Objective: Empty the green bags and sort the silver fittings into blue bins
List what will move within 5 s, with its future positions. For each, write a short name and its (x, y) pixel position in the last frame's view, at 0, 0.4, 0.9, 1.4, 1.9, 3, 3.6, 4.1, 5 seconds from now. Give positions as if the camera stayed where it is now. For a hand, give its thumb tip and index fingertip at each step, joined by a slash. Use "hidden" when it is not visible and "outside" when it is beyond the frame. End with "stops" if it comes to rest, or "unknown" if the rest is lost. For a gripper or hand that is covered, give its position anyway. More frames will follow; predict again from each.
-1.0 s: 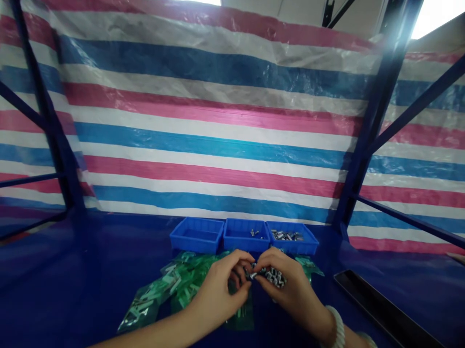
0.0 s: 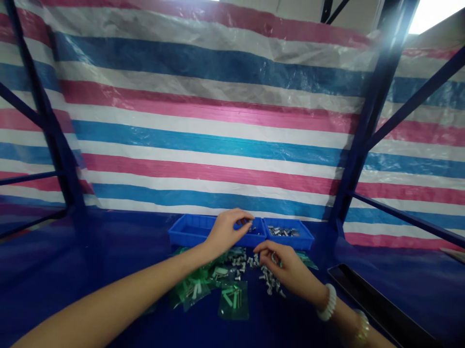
small silver fitting: hidden hidden (253, 257) (254, 297) (251, 289) (253, 214) hidden hidden hidden
left hand: (250, 224)/(256, 221) (240, 237)/(253, 234) (241, 266)/(253, 257) (245, 277)/(257, 265) (238, 278)/(253, 268) (252, 218)/(258, 213) (233, 234)/(239, 231) (234, 245)/(241, 244) (255, 264)/(250, 256)
right hand: (260, 257)/(254, 257) (260, 273)/(247, 278) (257, 260)/(256, 260) (257, 261)/(255, 265) (258, 288)/(251, 291) (278, 228)/(271, 245) (273, 261)/(262, 264) (265, 294)/(265, 286) (257, 261)/(255, 260)

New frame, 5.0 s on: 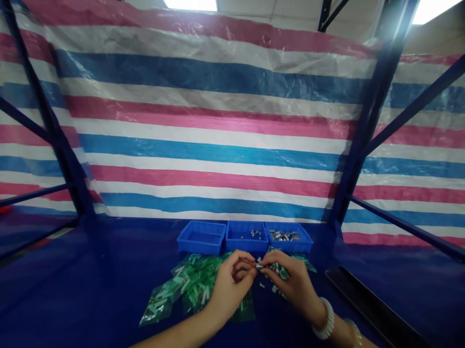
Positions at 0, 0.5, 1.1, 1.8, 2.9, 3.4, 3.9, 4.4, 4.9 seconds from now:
small silver fitting: hidden hidden hidden (259, 263) (251, 258) hidden hidden hidden hidden
small silver fitting: hidden hidden hidden hidden hidden hidden (255, 261) (259, 264) (253, 242)
left hand: (260, 272)/(255, 265) (261, 274)/(260, 273) (247, 245)/(252, 237) (259, 269)/(256, 266) (253, 258)/(254, 256) (240, 242)/(247, 234) (247, 259)/(257, 248) (260, 271)/(259, 261) (254, 244)/(254, 243)
right hand: (261, 269)/(260, 269) (260, 262)/(262, 284) (264, 277)/(259, 271) (260, 269)/(261, 269) (263, 257)/(262, 277) (260, 264)/(255, 262) (261, 263)/(258, 262) (263, 261)/(264, 268) (269, 249)/(266, 267)

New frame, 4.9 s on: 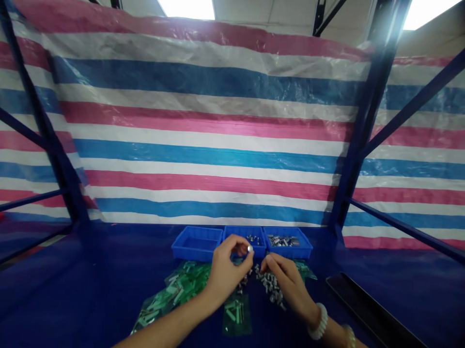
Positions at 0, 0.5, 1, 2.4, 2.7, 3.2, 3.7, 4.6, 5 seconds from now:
left hand: (251, 251)/(251, 249) (237, 259)/(244, 251) (257, 270)/(253, 269) (252, 238)/(259, 224) (244, 262)/(254, 247) (243, 274)/(254, 262) (263, 284)/(256, 274) (243, 261)/(250, 256) (245, 270)/(253, 268)
right hand: (267, 256)/(264, 275) (262, 282)/(255, 281) (255, 276)/(256, 276) (269, 262)/(264, 265) (271, 276)/(263, 282) (264, 274)/(259, 282) (259, 267)/(263, 278) (267, 282)/(262, 286) (264, 278)/(257, 283)

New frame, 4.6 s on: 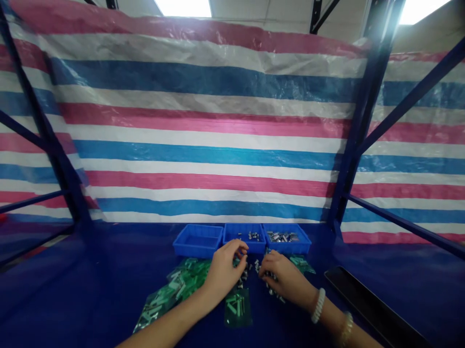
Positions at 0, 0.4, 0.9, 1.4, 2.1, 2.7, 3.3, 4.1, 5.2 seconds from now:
left hand: (242, 257)/(249, 252) (244, 265)/(251, 264) (246, 274)/(253, 262) (256, 262)/(257, 261) (240, 259)/(249, 253) (241, 263)/(250, 258) (259, 283)/(254, 271) (239, 242)/(245, 227) (254, 280)/(253, 260)
right hand: (266, 277)/(261, 281) (263, 273)/(256, 278) (258, 269)/(256, 267) (262, 257)/(264, 280) (258, 272)/(253, 268) (253, 267)/(246, 267) (255, 267)/(258, 269) (263, 264)/(255, 259) (255, 261)/(256, 267)

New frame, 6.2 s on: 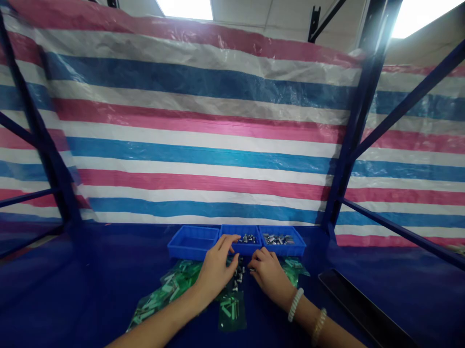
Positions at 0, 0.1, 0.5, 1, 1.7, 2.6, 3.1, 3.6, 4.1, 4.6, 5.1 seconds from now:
left hand: (234, 254)/(242, 239) (234, 256)/(242, 241) (241, 271)/(250, 256) (252, 272)/(250, 268) (243, 238)/(248, 233) (255, 281)/(250, 271) (250, 239)/(252, 226) (239, 260)/(247, 247) (240, 263)/(245, 254) (251, 276)/(253, 263) (256, 264)/(255, 263)
right hand: (253, 271)/(248, 272) (254, 270)/(249, 273) (256, 268)/(254, 263) (253, 261)/(257, 274) (261, 269)/(257, 269) (252, 262)/(256, 275) (266, 247)/(263, 259) (255, 269)/(252, 270) (256, 258)/(251, 258) (255, 262)/(253, 264) (254, 252)/(258, 270)

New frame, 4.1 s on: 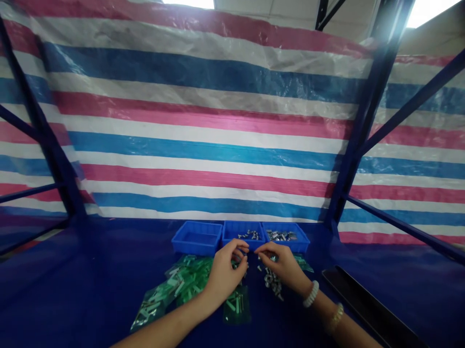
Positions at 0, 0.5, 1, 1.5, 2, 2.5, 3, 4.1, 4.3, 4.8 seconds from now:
left hand: (244, 258)/(250, 249) (255, 271)/(257, 259) (261, 260)/(259, 258) (246, 239)/(250, 236) (247, 259)/(250, 248) (256, 270)/(254, 259) (258, 263)/(256, 263) (249, 272)/(258, 262) (259, 276)/(258, 261) (261, 269)/(259, 268)
right hand: (260, 253)/(255, 254) (259, 257)/(257, 260) (259, 247)/(263, 265) (262, 264)/(261, 263) (259, 254)/(255, 252) (260, 259)/(257, 258) (259, 254)/(262, 273) (263, 262)/(262, 263) (262, 259)/(264, 263) (261, 256)/(266, 274)

